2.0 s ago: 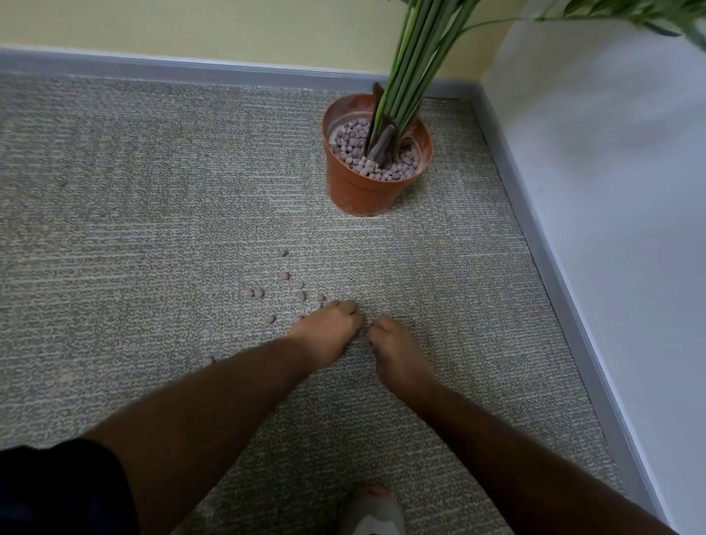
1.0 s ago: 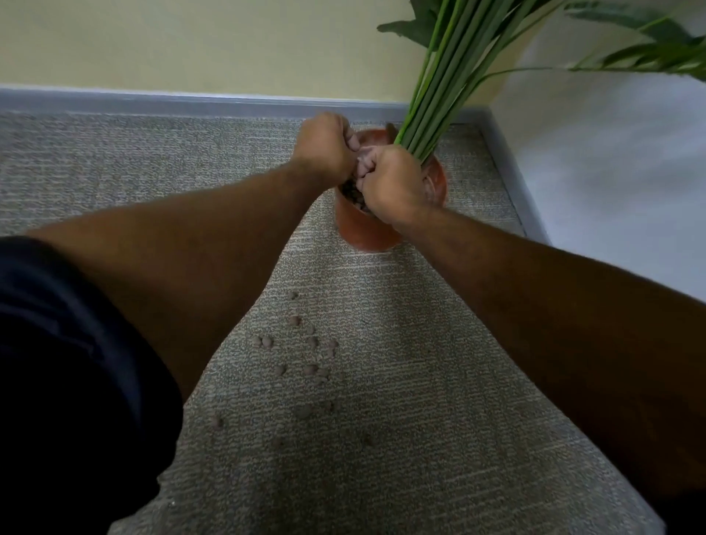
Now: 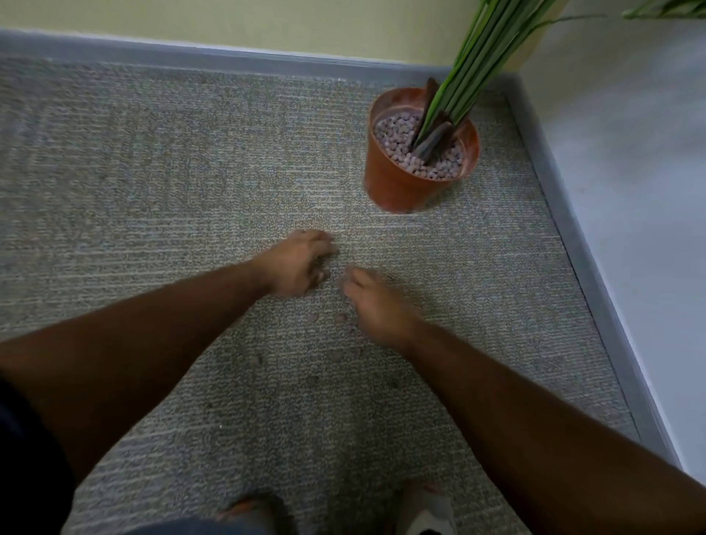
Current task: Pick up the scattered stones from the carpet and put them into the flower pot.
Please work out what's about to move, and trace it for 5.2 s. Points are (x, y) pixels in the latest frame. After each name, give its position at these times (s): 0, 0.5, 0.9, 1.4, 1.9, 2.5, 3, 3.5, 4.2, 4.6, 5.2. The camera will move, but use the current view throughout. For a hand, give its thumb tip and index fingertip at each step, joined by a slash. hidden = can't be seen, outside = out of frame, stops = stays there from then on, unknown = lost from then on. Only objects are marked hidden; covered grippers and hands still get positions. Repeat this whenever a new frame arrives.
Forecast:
third handful of small stones: hidden hidden hidden (360, 303) (366, 293) (401, 132) hidden hidden hidden hidden hidden
fourth handful of small stones: (343, 319) (343, 319) (343, 319) (343, 319) (343, 319) (343, 319) (343, 319) (343, 319) (343, 334) (345, 344) (349, 337)
left hand: (322, 273)/(334, 246) (310, 294)/(325, 284) (299, 290)/(311, 282) (302, 276)/(308, 280) (300, 270)/(310, 273) (376, 106)/(382, 112) (377, 140)/(382, 140) (336, 322)/(328, 299) (337, 326)/(340, 331) (330, 355)/(346, 357) (331, 351)/(341, 347)
right hand: (354, 314)/(341, 282) (360, 316)/(343, 297) (360, 316)/(351, 307) (361, 307)/(356, 310) (361, 295)/(357, 297) (408, 138)/(396, 145) (408, 175)/(401, 168) (353, 355)/(364, 303) (349, 343)/(348, 332) (358, 339)/(354, 338) (357, 334)/(355, 333)

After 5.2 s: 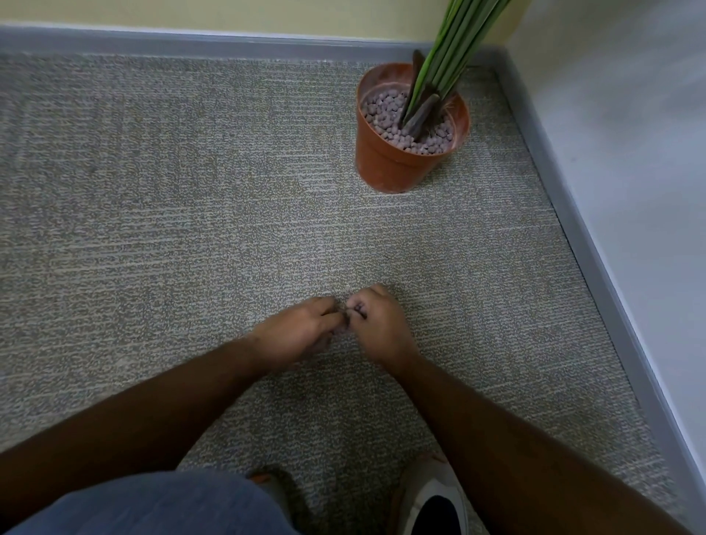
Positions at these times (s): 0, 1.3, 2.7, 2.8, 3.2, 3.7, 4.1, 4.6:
fourth handful of small stones: (347, 315) (380, 97) hidden hidden hidden hidden hidden hidden
small dark pebble: (394, 358) (394, 358) hidden hidden hidden (338, 334) (377, 218) hidden
left hand: (331, 331)/(340, 326) (369, 88)/(373, 92) (258, 351)/(267, 342) (263, 352)/(276, 348) (316, 373)/(318, 366) (323, 342)/(327, 348) (348, 222)/(358, 231) (362, 93)/(370, 95)
right hand: (356, 313)/(354, 312) (395, 108)/(387, 112) (386, 351)/(392, 345) (388, 355)/(384, 347) (351, 356)/(345, 352) (338, 332)/(336, 338) (384, 217)/(375, 222) (402, 100)/(397, 99)

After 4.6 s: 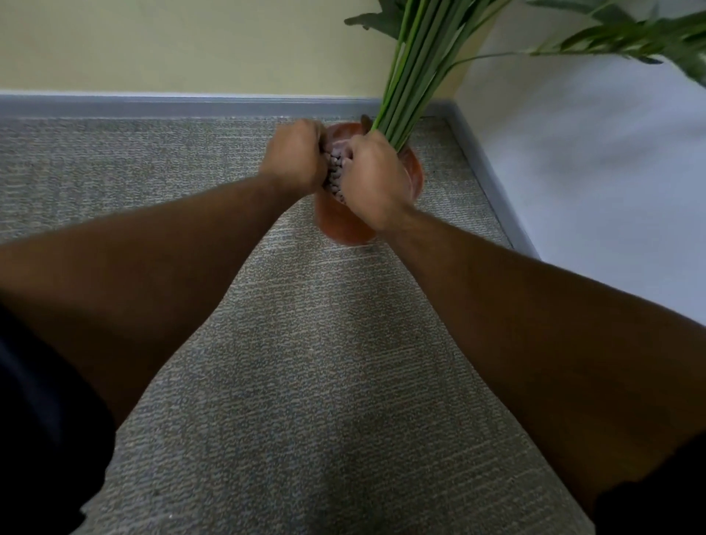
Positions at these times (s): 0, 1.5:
left hand: (312, 156)/(321, 158) (300, 137)/(255, 130)
right hand: (351, 163)/(347, 162) (356, 151)/(381, 124)

